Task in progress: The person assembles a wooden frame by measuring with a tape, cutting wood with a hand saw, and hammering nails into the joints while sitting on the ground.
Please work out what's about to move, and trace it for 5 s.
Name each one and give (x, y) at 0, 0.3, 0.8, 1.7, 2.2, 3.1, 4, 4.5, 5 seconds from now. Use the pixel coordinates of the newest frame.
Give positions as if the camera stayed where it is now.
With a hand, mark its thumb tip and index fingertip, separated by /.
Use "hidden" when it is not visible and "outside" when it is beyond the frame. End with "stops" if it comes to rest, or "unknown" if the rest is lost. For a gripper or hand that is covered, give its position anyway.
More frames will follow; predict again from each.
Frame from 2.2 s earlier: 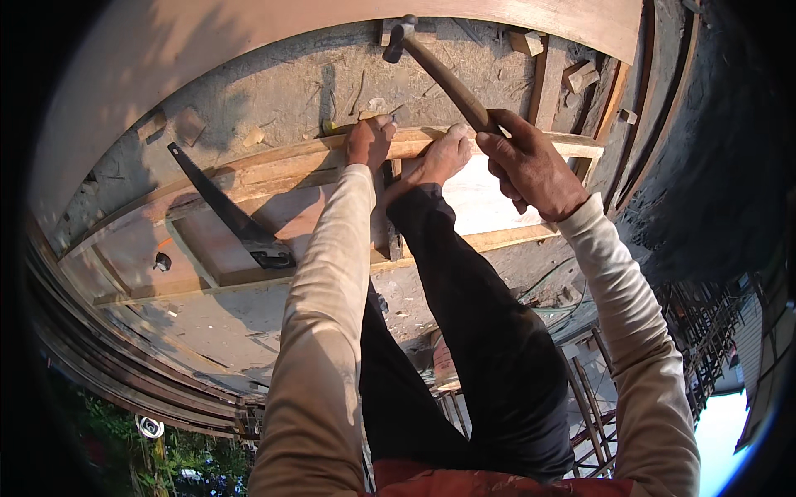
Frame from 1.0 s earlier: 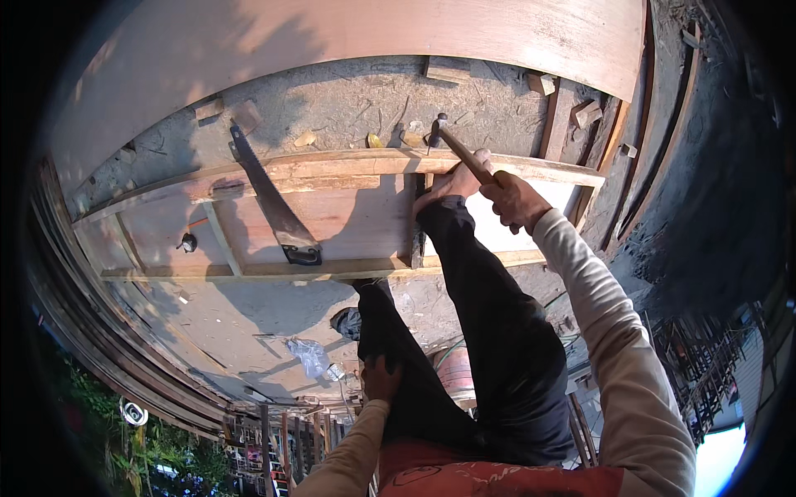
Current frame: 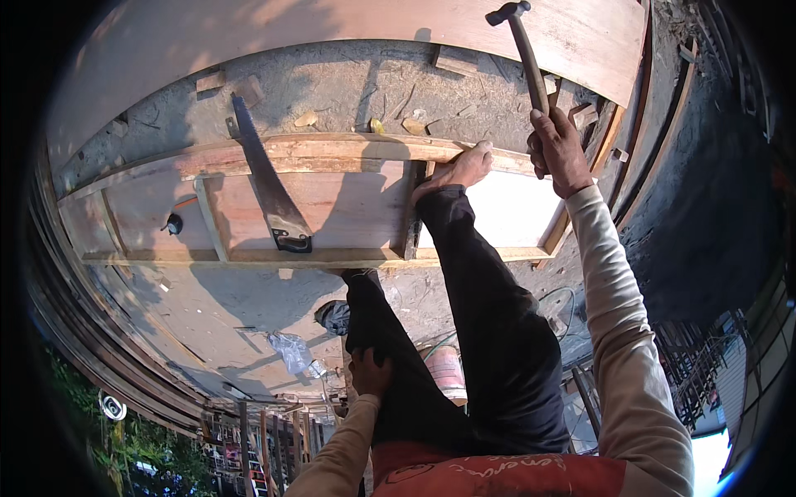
wooden-handled hammer: (529, 65) (471, 138) (474, 127) (355, 222) (369, 219) (370, 214) (394, 250) (387, 269) (330, 293)
left hand: (390, 360)/(372, 348) (393, 359)/(375, 347) (389, 360)/(371, 347) (374, 321)/(375, 318) (377, 289)/(365, 294) (364, 318)/(367, 315) (385, 290)/(388, 289) (376, 290)/(382, 291) (345, 323)/(346, 318)
right hand: (529, 118)/(532, 132) (490, 163)/(494, 173) (479, 169)/(486, 178) (375, 231)/(384, 231) (387, 236)/(391, 232) (391, 234)/(395, 227) (415, 273)/(420, 272) (405, 297)/(411, 293) (357, 330)/(367, 323)

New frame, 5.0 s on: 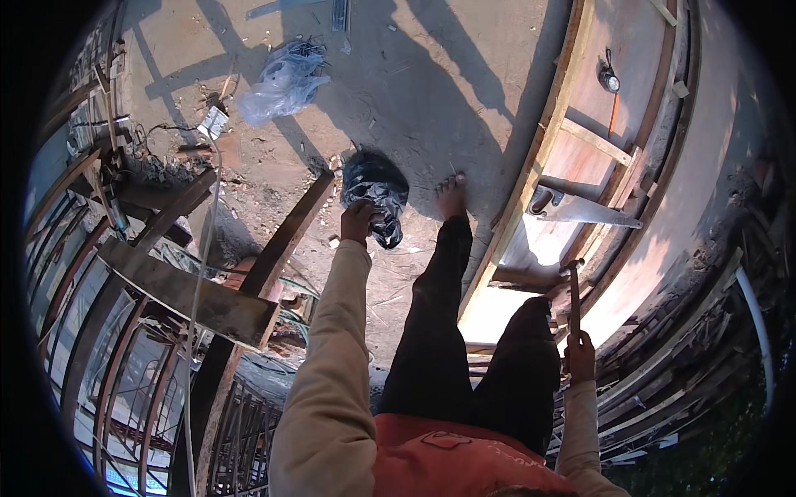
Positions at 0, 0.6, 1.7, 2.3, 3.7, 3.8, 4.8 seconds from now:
wooden-handled hammer: (575, 301) (550, 316) hidden (548, 184) outside outside (653, 22)
small bunch of nails: hidden hidden (349, 298) (381, 25) hidden hidden hidden
left hand: (370, 205)/(374, 203) (370, 212)/(367, 214) (355, 300)/(347, 298) (391, 5)/outside outside outside outside
right hand: (570, 333)/(568, 333) (555, 343)/(553, 345) (507, 336)/(507, 334) (539, 226)/(528, 233) outside outside (644, 1)/outside

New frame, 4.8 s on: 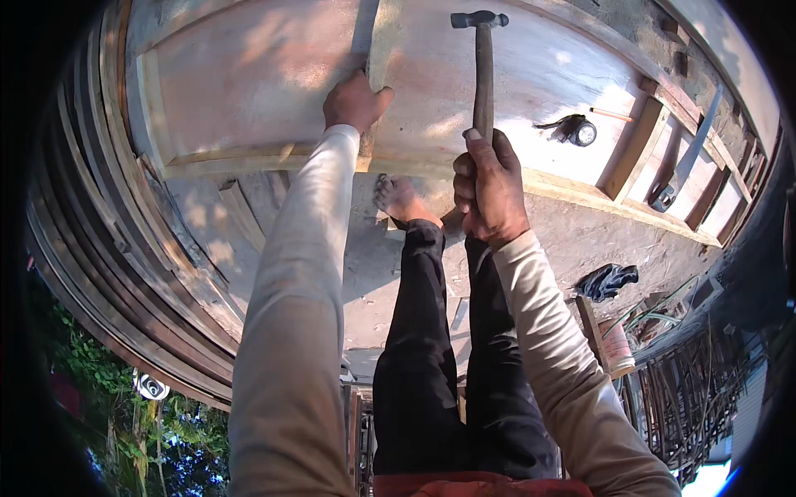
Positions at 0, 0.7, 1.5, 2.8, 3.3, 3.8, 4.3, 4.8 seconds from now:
wooden-handled hammer: (484, 84) (448, 140) (354, 216) (366, 172) (481, 209) (660, 35) outside outside
short wooden cross brace: (379, 62) (375, 59) (367, 84) (377, 48) (385, 60) stops
small bunch of nails: hidden hidden hidden hidden (439, 252) (288, 343) (305, 20) outside
left hand: (390, 92)/(366, 83) (387, 91)/(366, 82) (389, 57)/(358, 51) (396, 59)/(365, 54) (423, 225)/(425, 213) (306, 370)/(298, 302) (331, 21)/(343, 11) outside
right hand: (467, 139)/(465, 146) (454, 217)/(461, 193) (367, 252)/(375, 224) (378, 213)/(388, 183) (466, 294)/(481, 272) (526, 415)/(602, 330) (538, 99)/(546, 80) outside

